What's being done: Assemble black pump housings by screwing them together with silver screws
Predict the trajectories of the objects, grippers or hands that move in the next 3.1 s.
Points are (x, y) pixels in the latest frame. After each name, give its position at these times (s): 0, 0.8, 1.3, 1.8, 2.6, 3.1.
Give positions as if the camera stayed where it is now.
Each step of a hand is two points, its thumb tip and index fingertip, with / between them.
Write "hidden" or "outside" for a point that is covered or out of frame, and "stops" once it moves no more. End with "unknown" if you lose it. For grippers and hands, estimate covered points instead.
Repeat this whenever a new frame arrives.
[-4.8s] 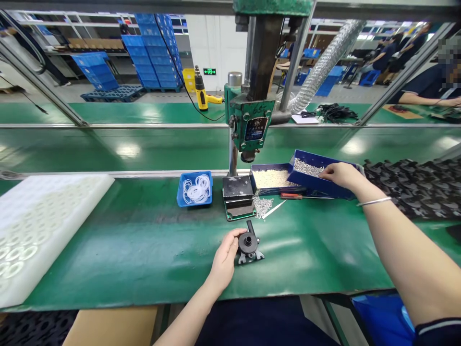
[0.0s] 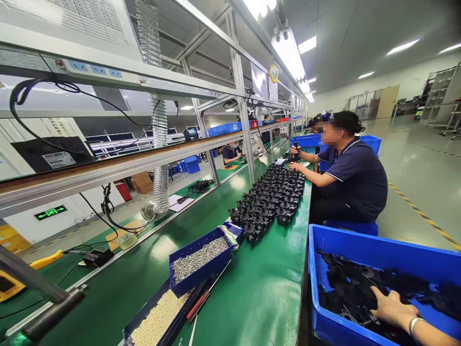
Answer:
bunch of black pump covers: hidden (373, 293) (385, 276) (272, 295) (236, 326) (236, 321)

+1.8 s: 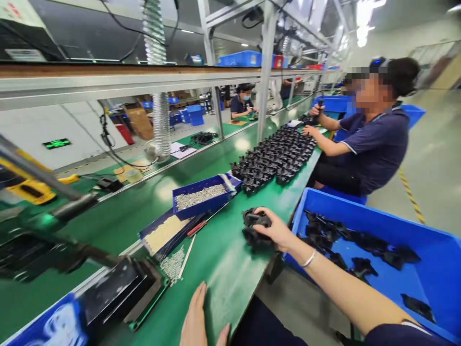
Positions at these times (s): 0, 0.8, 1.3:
bunch of black pump covers: (257, 229) (224, 244) (225, 241)
right hand: (256, 225)/(258, 214) (222, 241)/(224, 223) (236, 233)/(240, 219)

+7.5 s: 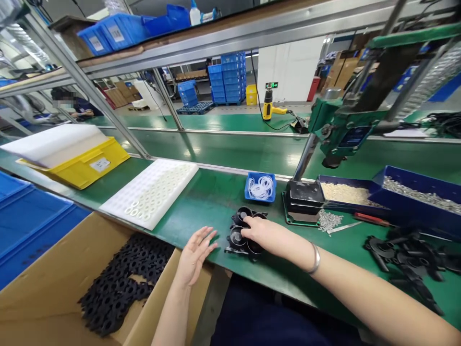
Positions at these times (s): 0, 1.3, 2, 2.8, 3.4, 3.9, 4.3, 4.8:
bunch of four black pump housings: (246, 234) (243, 230) (253, 236) (208, 219) (203, 221) (192, 218) (192, 216) (191, 214)
left hand: (209, 241)/(208, 228) (241, 229)/(239, 210) (205, 222)/(215, 205) (213, 226)/(224, 214) (197, 216)/(202, 203) (183, 210)/(189, 200) (182, 209)/(188, 200) (122, 223)/(134, 215)
right hand: (253, 236)/(247, 239) (254, 234)/(248, 233) (257, 229)/(255, 225) (249, 231)/(249, 232) (208, 241)/(209, 212) (195, 233)/(194, 208) (195, 232)/(193, 208) (203, 252)/(192, 230)

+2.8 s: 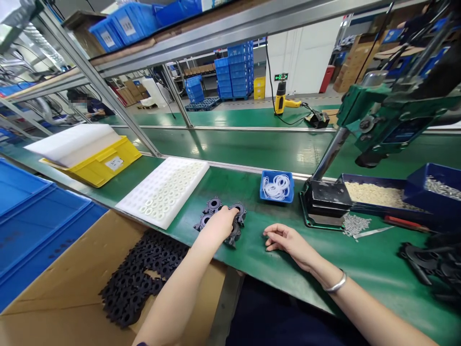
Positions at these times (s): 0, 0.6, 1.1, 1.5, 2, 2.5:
bunch of four black pump housings: (222, 219) (218, 221) (206, 217) (206, 216) stops
left hand: (228, 226)/(238, 214) (212, 216)/(215, 203) (197, 210)/(202, 199) (196, 209)/(201, 199) (139, 223)/(150, 214) (171, 273)/(167, 274)
right hand: (268, 234)/(266, 234) (223, 242)/(224, 212) (209, 234)/(208, 208) (209, 232)/(207, 207) (219, 253)/(207, 231) (220, 269)/(209, 270)

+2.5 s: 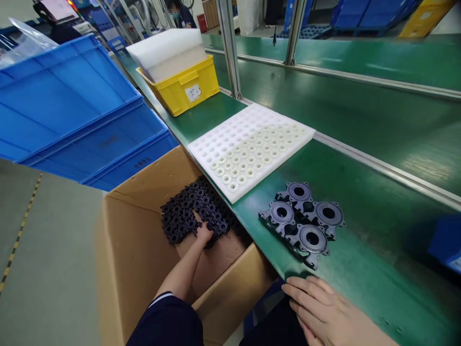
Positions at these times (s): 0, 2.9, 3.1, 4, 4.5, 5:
pair of black pump housings: hidden hidden outside (439, 337) outside outside

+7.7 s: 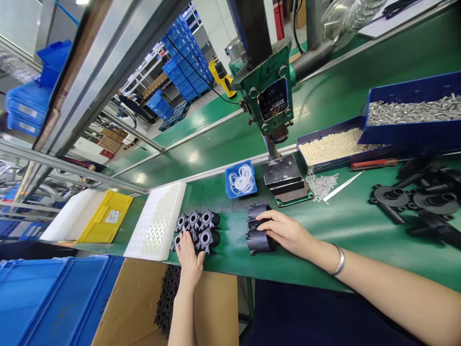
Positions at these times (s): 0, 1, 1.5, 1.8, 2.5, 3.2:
left hand: (202, 248)/(188, 232) (182, 227)/(180, 219) (181, 228)/(178, 221) (182, 227)/(178, 222) (185, 229)/(184, 219) (191, 230)/(193, 220)

